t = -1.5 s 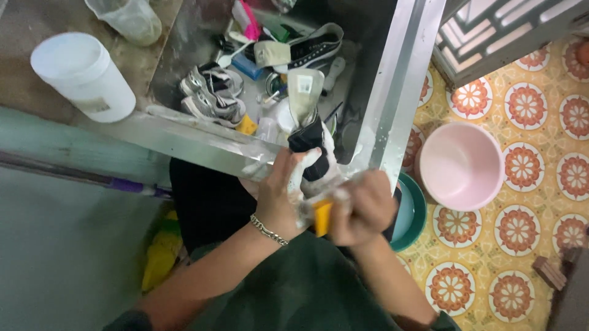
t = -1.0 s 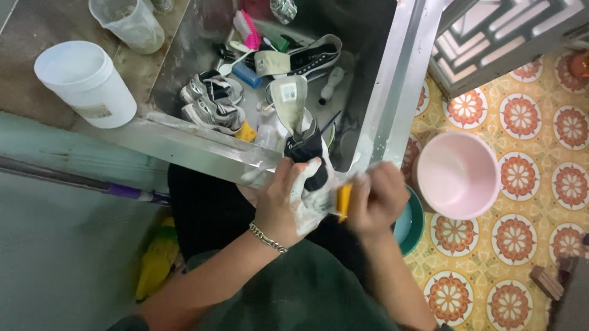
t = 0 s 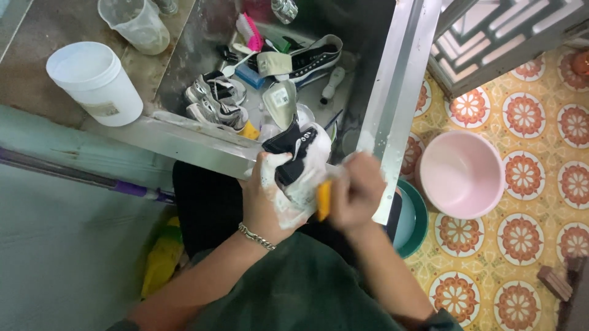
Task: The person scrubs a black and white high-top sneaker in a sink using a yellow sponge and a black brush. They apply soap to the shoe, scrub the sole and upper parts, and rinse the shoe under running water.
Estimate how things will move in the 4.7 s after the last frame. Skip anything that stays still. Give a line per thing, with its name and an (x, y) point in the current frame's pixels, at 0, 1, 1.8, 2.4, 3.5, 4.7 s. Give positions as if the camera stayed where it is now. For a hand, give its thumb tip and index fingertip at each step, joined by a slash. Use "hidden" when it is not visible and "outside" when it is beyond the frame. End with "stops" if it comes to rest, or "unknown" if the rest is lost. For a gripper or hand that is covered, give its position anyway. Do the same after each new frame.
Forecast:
soapy black and white high-top sneaker: (299, 161) (294, 160) (295, 159) (293, 162) (295, 166) (287, 172)
small yellow sponge scrubber: (323, 200) (309, 208) (305, 218) (295, 221) (309, 220) (337, 139)
left hand: (315, 189)/(290, 157) (307, 180)/(279, 154) (303, 194)/(277, 165) (292, 198)/(268, 169) (300, 202)/(274, 176) (291, 209)/(263, 181)
right hand: (340, 172)/(337, 190) (319, 182)/(316, 190) (316, 191)/(314, 196) (306, 191)/(309, 204) (315, 191)/(315, 199) (351, 119)/(342, 132)

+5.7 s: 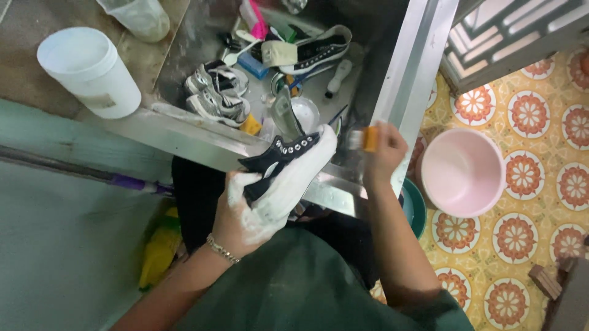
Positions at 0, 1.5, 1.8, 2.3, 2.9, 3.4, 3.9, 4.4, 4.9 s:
soapy black and white high-top sneaker: (285, 170) (223, 142) (231, 154) (234, 166) (244, 184) (239, 175) (221, 131) (215, 127) (220, 130)
black and white high-top sneaker: (315, 51) (315, 51) (311, 45) (308, 72) (313, 79) (315, 86) stops
small yellow sponge scrubber: (367, 139) (290, 78) (284, 83) stops
black scrub brush with handle: hidden hidden hidden hidden hidden (314, 58) (347, 22) (342, 83) (303, 113)
left hand: (286, 210)/(256, 176) (216, 201)/(202, 177) (221, 213)/(207, 181) (211, 217)/(216, 197) (221, 226)/(221, 207) (216, 224)/(217, 206) (211, 190)/(199, 184) (227, 175)/(206, 188) (216, 171)/(209, 169)
right hand: (379, 121)/(371, 142) (291, 77)/(295, 78) (320, 56)/(319, 39) (298, 61)/(323, 70) (316, 60)/(327, 37) (319, 79)/(332, 64) (353, 24)/(359, 34) (325, 98)/(352, 75) (315, 122)/(314, 115)

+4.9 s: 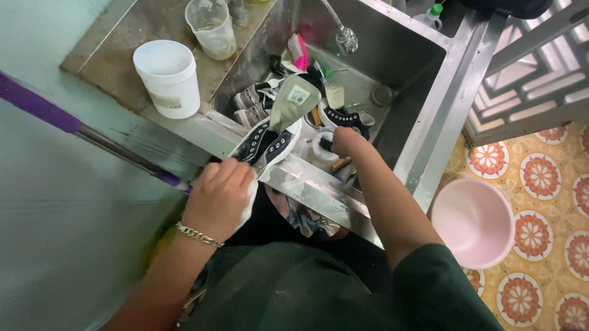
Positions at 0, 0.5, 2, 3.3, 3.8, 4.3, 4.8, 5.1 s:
soapy black and white high-top sneaker: (265, 150) (264, 145) (339, 175) (348, 172) (345, 178) (351, 178) (354, 198) (359, 201)
black scrub brush with handle: (329, 144) (328, 148) (336, 202) (352, 196) (378, 201) (354, 198) (385, 177) (379, 184)
left hand: (255, 186)/(249, 183) (248, 185)/(248, 184) (331, 210)/(333, 177) (347, 214)/(350, 171) (343, 235)/(348, 189) (345, 234)/(343, 185) (339, 225)/(339, 183) (340, 231)/(349, 196)
right hand: (338, 154)/(338, 148) (339, 153)/(336, 158) (336, 222)/(339, 214) (358, 221)/(358, 219) (383, 222)/(386, 216) (358, 220)/(362, 210) (394, 197)/(394, 193) (389, 203)/(391, 199)

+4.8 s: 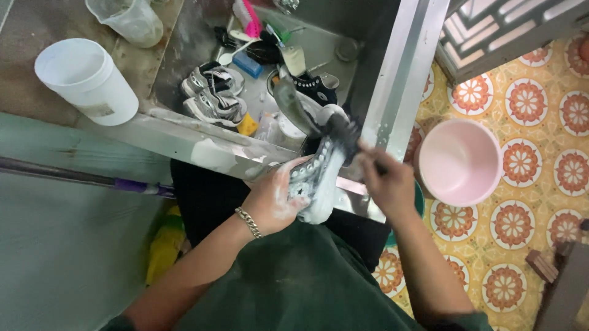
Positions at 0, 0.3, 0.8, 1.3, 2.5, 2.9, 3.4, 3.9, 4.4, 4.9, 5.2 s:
soapy black and white high-top sneaker: (320, 167) (326, 170) (323, 168) (321, 171) (320, 148) (319, 150) (317, 147) (321, 151) (350, 134) (343, 136) (334, 138)
black scrub brush with handle: (348, 140) (343, 148) (331, 160) (342, 159) (312, 188) (329, 181) (332, 175) (363, 167) (350, 154) (382, 123) (353, 136)
left hand: (308, 198)/(304, 155) (310, 205)/(315, 167) (306, 198)/(308, 161) (312, 200)/(313, 169) (328, 205)/(326, 169) (330, 212)/(331, 181) (334, 212)/(330, 189) (325, 207)/(291, 206) (343, 149)/(342, 155) (326, 158)/(334, 136) (332, 161)/(339, 151)
right hand: (361, 159)/(360, 154) (356, 167)/(357, 161) (340, 183)/(338, 181) (354, 182)/(352, 178) (326, 212)/(327, 194) (342, 208)/(343, 199) (338, 200)/(341, 191) (368, 191)/(372, 177) (365, 176)/(369, 171) (385, 156)/(388, 153) (367, 164)/(370, 159)

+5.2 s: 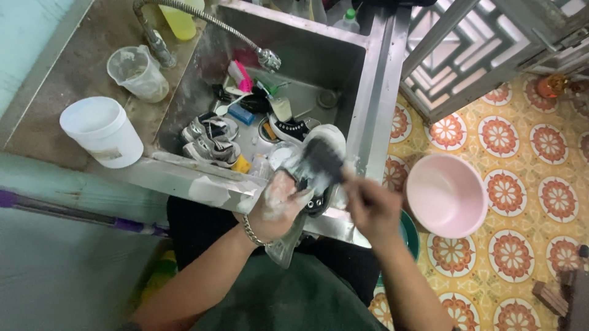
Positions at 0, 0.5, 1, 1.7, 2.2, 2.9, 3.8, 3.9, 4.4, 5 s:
soapy black and white high-top sneaker: (315, 168) (310, 171) (306, 167) (301, 165) (297, 169) (296, 168) (298, 170) (296, 169) (282, 164) (303, 161)
black scrub brush with handle: (329, 165) (330, 162) (314, 182) (304, 188) (336, 161) (333, 162) (290, 205) (325, 171) (350, 176) (350, 165)
left hand: (315, 188)/(319, 179) (320, 194)/(308, 190) (303, 210)/(304, 177) (279, 180)/(276, 155) (274, 186)/(270, 160) (270, 182)/(270, 167) (246, 175)/(261, 167) (247, 175)/(265, 171) (234, 156)/(249, 147) (295, 193)/(291, 177)
right hand: (343, 188)/(346, 184) (345, 183)/(344, 183) (328, 194)/(330, 188) (321, 201)/(320, 194) (341, 184)/(339, 177) (338, 187)/(337, 181) (310, 215)/(310, 210) (329, 195)/(328, 194) (342, 202)/(357, 181) (316, 204)/(340, 171)

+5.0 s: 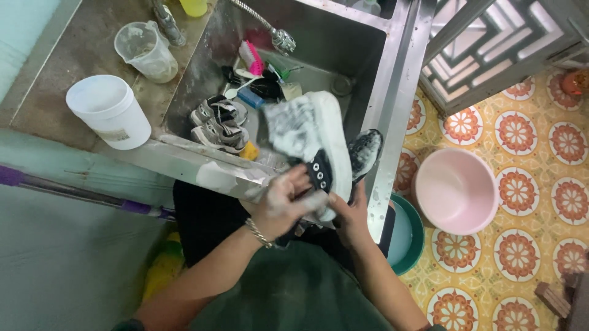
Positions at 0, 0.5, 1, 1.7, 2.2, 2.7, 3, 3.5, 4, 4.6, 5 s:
soapy black and white high-top sneaker: (315, 150) (317, 164) (321, 173) (320, 169) (321, 169) (317, 164) (320, 166) (320, 166) (290, 171) (280, 169) (282, 163)
black scrub brush with handle: (364, 156) (356, 174) (340, 175) (321, 193) (334, 190) (314, 212) (369, 171) (351, 159) (316, 139) (319, 132) (321, 127)
left hand: (305, 183)/(302, 166) (311, 210)/(310, 181) (300, 216)/(308, 175) (306, 218)/(310, 168) (304, 222)/(311, 171) (310, 224)/(318, 172) (303, 221)/(319, 177) (308, 217)/(314, 202) (289, 221)/(278, 225) (274, 230)/(261, 211) (287, 226)/(280, 203)
right hand: (326, 195)/(353, 162) (363, 193)/(370, 169) (349, 199)/(354, 193) (342, 207)/(341, 200) (351, 210)/(351, 200) (340, 219)/(339, 216) (371, 192)/(380, 175) (332, 185)/(350, 169) (309, 173)/(319, 146) (302, 156)/(303, 148) (334, 146)/(334, 130)

